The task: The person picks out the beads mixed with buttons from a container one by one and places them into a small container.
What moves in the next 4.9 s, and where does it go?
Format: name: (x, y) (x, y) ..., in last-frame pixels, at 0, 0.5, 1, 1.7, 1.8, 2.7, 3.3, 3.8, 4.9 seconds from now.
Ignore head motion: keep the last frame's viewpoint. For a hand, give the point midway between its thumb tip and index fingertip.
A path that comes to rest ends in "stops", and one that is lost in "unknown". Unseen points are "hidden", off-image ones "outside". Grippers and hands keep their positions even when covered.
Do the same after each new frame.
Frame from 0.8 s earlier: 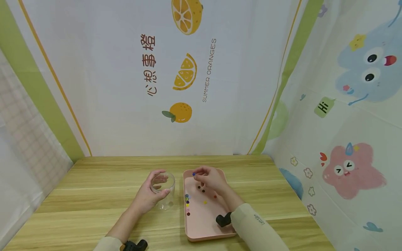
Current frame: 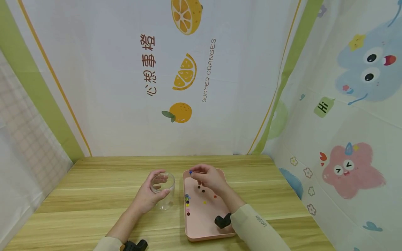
dark blue bead: (190, 172) (183, 169) (178, 168) (171, 170) (169, 171) (166, 192) (163, 208) stops
right hand: (187, 173) (179, 171) (174, 171) (167, 172) (166, 173) (165, 175) (172, 173) (180, 175) (196, 176)

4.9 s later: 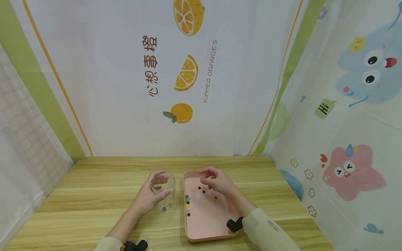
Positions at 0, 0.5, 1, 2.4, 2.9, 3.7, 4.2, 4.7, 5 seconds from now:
right hand: (196, 177) (198, 178) (193, 181) (184, 195) (184, 195) (184, 192) stops

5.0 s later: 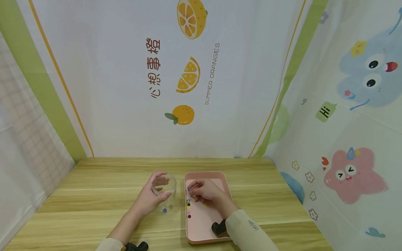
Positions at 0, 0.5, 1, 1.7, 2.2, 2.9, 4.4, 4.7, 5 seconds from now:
light blue bead: (190, 192) (193, 184) (194, 172) (191, 165) (184, 164) (168, 188) (162, 209) stops
right hand: (185, 192) (188, 184) (191, 173) (186, 166) (180, 166) (170, 174) (189, 176) (191, 178) (192, 179)

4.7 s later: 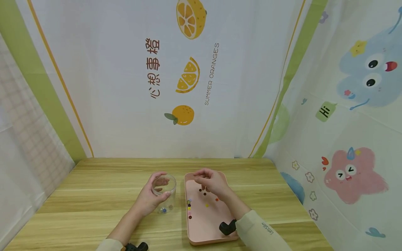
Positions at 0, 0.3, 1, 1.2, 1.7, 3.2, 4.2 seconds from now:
right hand: (191, 178) (192, 179) (192, 182) (191, 184) (188, 191) (185, 204) (186, 199)

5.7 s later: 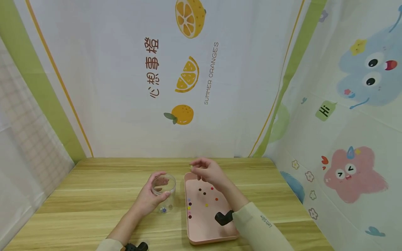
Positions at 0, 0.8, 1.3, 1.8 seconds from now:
olive green bead: (190, 166) (176, 170) (168, 176) hidden
right hand: (187, 169) (172, 172) (164, 178) (166, 177)

